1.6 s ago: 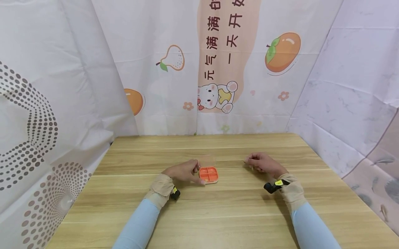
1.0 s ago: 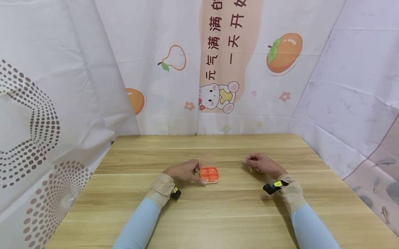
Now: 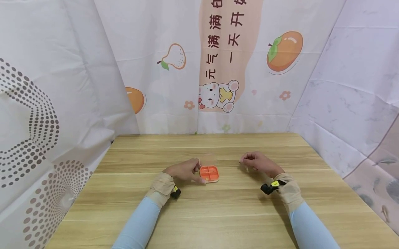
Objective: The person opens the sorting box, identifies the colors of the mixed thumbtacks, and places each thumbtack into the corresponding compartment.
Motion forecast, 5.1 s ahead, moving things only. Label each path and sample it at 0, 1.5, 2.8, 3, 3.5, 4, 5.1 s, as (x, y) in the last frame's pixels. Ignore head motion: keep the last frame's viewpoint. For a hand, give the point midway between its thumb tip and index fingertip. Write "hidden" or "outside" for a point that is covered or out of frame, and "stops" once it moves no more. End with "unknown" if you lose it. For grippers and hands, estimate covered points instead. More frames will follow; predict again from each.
small thumbtack: (239, 163) (234, 165) (230, 166) (229, 167) (228, 168) (227, 169) (222, 172)
right hand: (246, 162) (239, 164) (235, 166) (234, 166) (233, 167) (231, 168) (227, 171)

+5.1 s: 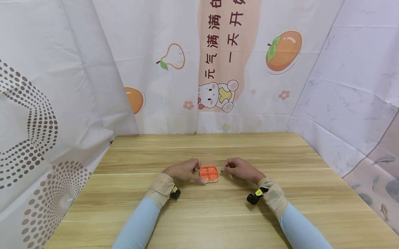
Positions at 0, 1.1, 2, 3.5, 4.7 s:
small thumbtack: (221, 172) (217, 174) (214, 177) stops
right hand: (226, 171) (222, 173) (218, 177) (223, 157) (221, 164)

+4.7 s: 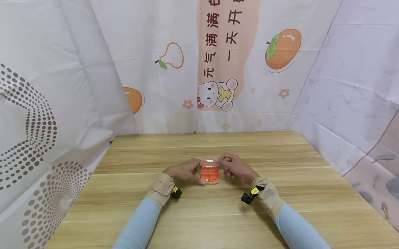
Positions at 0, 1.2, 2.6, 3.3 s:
clear hinged lid of the orange sorting box: (209, 162) (209, 169) (209, 172) (209, 173)
right hand: (220, 163) (220, 168) (220, 173) (220, 175)

